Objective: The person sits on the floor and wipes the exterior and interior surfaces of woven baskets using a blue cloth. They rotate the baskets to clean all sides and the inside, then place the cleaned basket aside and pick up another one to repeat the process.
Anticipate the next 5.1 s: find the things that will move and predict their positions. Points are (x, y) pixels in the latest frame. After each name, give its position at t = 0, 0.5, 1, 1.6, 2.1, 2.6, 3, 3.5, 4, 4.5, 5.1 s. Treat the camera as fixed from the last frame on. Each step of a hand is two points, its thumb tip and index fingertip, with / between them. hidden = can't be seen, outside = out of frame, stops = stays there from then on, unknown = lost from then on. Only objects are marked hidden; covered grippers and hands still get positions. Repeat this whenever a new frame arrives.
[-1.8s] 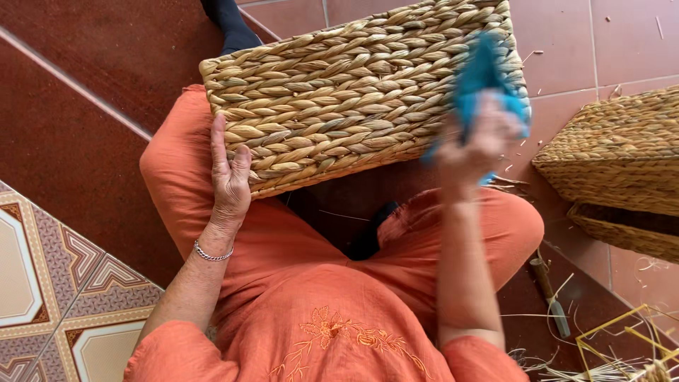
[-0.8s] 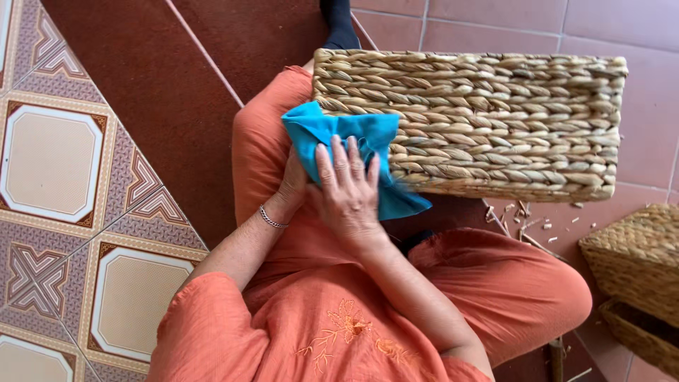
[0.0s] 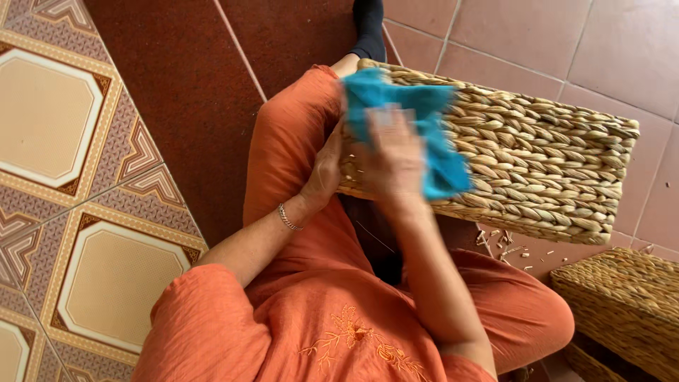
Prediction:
rectangular woven basket: (488, 152) (492, 153) (467, 158) (462, 165) (585, 180) (563, 146) (543, 143) (529, 157) (541, 185) (560, 203) (568, 203)
blue cloth: (408, 127) (626, 166) (387, 178) (600, 236) outside (648, 227) (614, 208) outside outside (468, 222) (439, 236)
left hand: (333, 137)/(348, 120) (368, 152)/(356, 113) (337, 160)/(332, 130) (345, 169)/(344, 139) (397, 149)/(399, 130) (438, 72)/(450, 41) (504, 10)/outside (464, 1)/(450, 13) (453, 123)/(448, 128) (469, 146)/(439, 156) (480, 150)/(439, 163)
right hand: (362, 149)/(374, 113) (615, 168)/(654, 147) (383, 213)/(370, 185) (607, 240)/(611, 227) outside (599, 239)/outside (574, 215)/(628, 193) outside (663, 248)/outside (459, 246)/(464, 229) (416, 257)/(429, 243)

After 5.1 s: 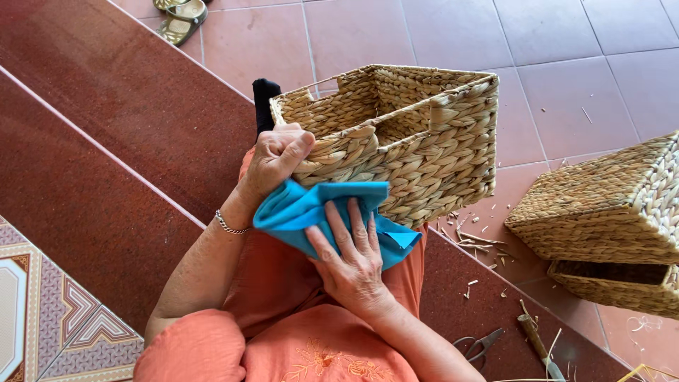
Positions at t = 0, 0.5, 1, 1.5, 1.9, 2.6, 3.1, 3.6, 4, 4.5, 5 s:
rectangular woven basket: (393, 143) (378, 151) (383, 150) (391, 150) (383, 158) (388, 156) (391, 152) (378, 148) (378, 144) (377, 139) (371, 146)
blue cloth: (331, 218) (485, 130) (397, 170) (337, 221) (482, 171) (468, 185) (348, 245) (490, 109) (386, 154) (415, 173) (501, 138)
left hand: (310, 138)/(297, 163) (312, 140)/(296, 166) (310, 156)/(287, 178) (302, 148)/(284, 174) (304, 163)/(280, 185) (308, 162)/(287, 186) (317, 150)/(308, 174) (332, 191)/(324, 191) (332, 204)/(325, 193) (328, 178)/(327, 189) (333, 183)/(321, 198)
right hand: (328, 245)/(322, 225) (468, 144)/(503, 115) (399, 194)/(397, 175) (336, 255)/(338, 234) (472, 188)/(491, 170) (455, 203)/(473, 187) (351, 271)/(343, 255) (476, 131)/(508, 111) (398, 175)/(387, 152) (402, 200)/(408, 178) (491, 147)/(517, 127)

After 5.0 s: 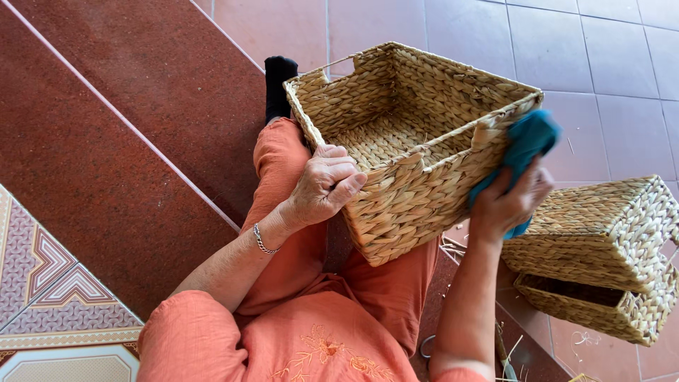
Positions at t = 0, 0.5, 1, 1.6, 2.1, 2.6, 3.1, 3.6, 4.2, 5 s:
rectangular woven basket: (408, 146) (418, 149) (412, 155) (411, 157) (371, 146) (316, 83) (282, 100) (325, 130) (390, 177) (396, 178)
blue cloth: (520, 159) (385, 230) (439, 203) (506, 178) (477, 176) (351, 138) (389, 150) (429, 168) (498, 179) (438, 171)
left hand: (364, 177)/(347, 189) (354, 170)/(334, 185) (345, 155)/(316, 171) (327, 147)/(306, 165) (254, 86)/(266, 83) (368, 21)/(337, 4) (231, 0)/(232, 14) (215, 31)/(214, 35) (293, 140)/(291, 143) (326, 144)/(304, 158)
right hand: (508, 166)/(537, 152) (381, 248)/(383, 231) (422, 220)/(437, 200) (495, 189)/(515, 175) (473, 192)/(481, 171) (343, 171)/(362, 147) (383, 155)/(396, 145) (434, 157)/(430, 158) (493, 186)/(509, 173) (432, 182)/(446, 166)

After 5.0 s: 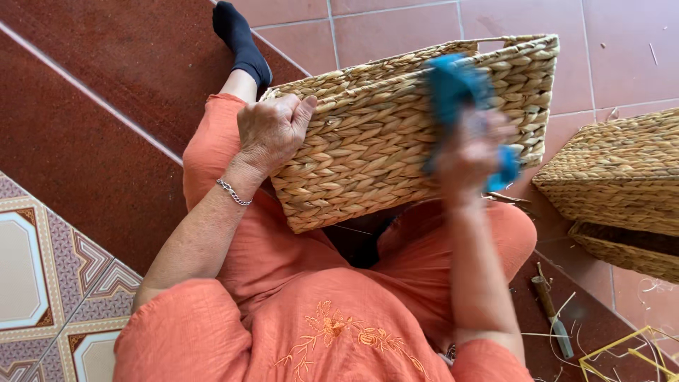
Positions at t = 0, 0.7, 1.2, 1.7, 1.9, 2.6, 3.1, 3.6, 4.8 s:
rectangular woven basket: (408, 129) (408, 123) (400, 121) (410, 125) (405, 121) (404, 147) stops
blue cloth: (465, 111) (406, 158) (355, 173) (547, 134) (440, 149) (549, 130) (512, 163) (359, 203) (506, 168)
left hand: (315, 100)/(295, 120) (308, 85)/(294, 101) (304, 78)/(281, 99) (311, 84)/(292, 104) (310, 77)/(286, 99) (326, 149)/(309, 160) (329, 209)/(311, 200) (323, 210)/(302, 213) (328, 207)/(304, 208)
right hand: (457, 127)/(474, 103) (410, 175)/(407, 154) (352, 193)/(351, 171) (519, 139)/(551, 125) (430, 167)/(439, 147) (527, 135)/(565, 122) (503, 173)/(508, 153) (367, 223)/(355, 196) (489, 162)/(491, 148)

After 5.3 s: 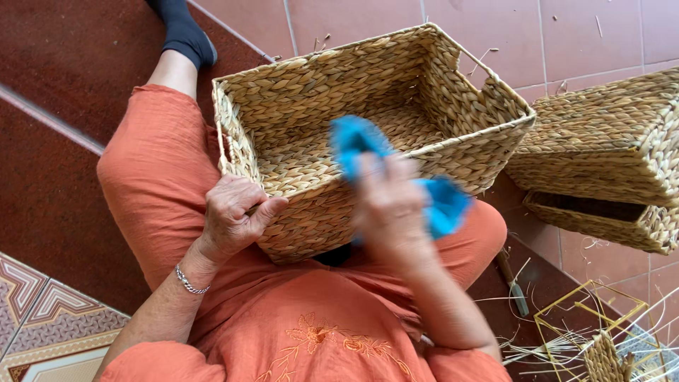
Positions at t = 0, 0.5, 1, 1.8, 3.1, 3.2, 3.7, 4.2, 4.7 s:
rectangular woven basket: (366, 140) (358, 138) (372, 132) (344, 94) (345, 88) (343, 82) (345, 92) (349, 88) (344, 83)
blue cloth: (387, 172) (519, 124) (531, 106) (483, 98) (476, 127) (476, 118) (453, 5) (312, 15) (296, 11)
left hand: (286, 200)/(261, 209) (272, 193)/(265, 193) (240, 154)/(240, 126) (250, 137)/(230, 113) (242, 168)/(231, 157) (243, 168)/(233, 156) (248, 170)/(229, 159) (255, 165)/(234, 145) (252, 162)/(233, 145)
right hand: (375, 181)/(371, 168) (521, 120)/(527, 109) (544, 103)/(543, 92) (473, 100)/(482, 78) (471, 138)/(477, 119) (468, 126)/(473, 108) (440, 6)/outside (300, 25)/(274, 4) (290, 25)/(255, 10)

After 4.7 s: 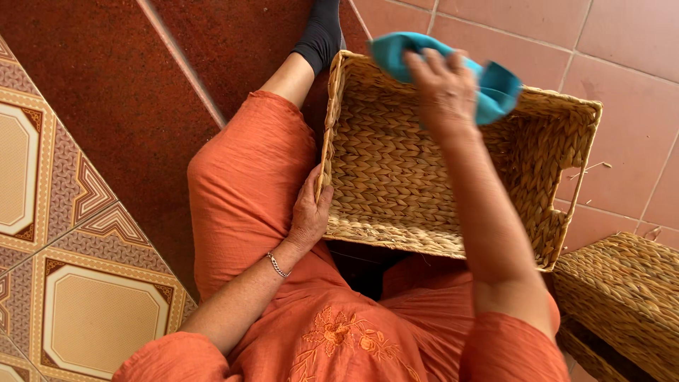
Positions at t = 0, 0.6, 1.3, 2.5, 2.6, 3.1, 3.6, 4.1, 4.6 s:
rectangular woven basket: (454, 159) (450, 164) (454, 155) (451, 169) (453, 170) (460, 170) (447, 175) (446, 178) (444, 181)
blue cloth: (446, 74) (571, 119) (360, 108) (487, 273) (521, 283) (390, 179) (340, 213) (345, 135) (375, 187)
left hand: (331, 187)/(320, 163) (330, 189)/(323, 167) (301, 175)/(324, 164) (334, 178)/(329, 157) (332, 176)/(329, 158) (313, 172)/(326, 156) (313, 176)/(320, 163) (313, 182)/(317, 172) (309, 185)/(314, 174)
right hand: (431, 82)/(408, 57) (557, 115)/(560, 88) (348, 128)/(324, 96) (470, 285)/(454, 254) (496, 284)/(490, 257) (393, 175)/(396, 149) (332, 209)/(334, 202) (339, 141)/(341, 127) (343, 182)/(351, 168)

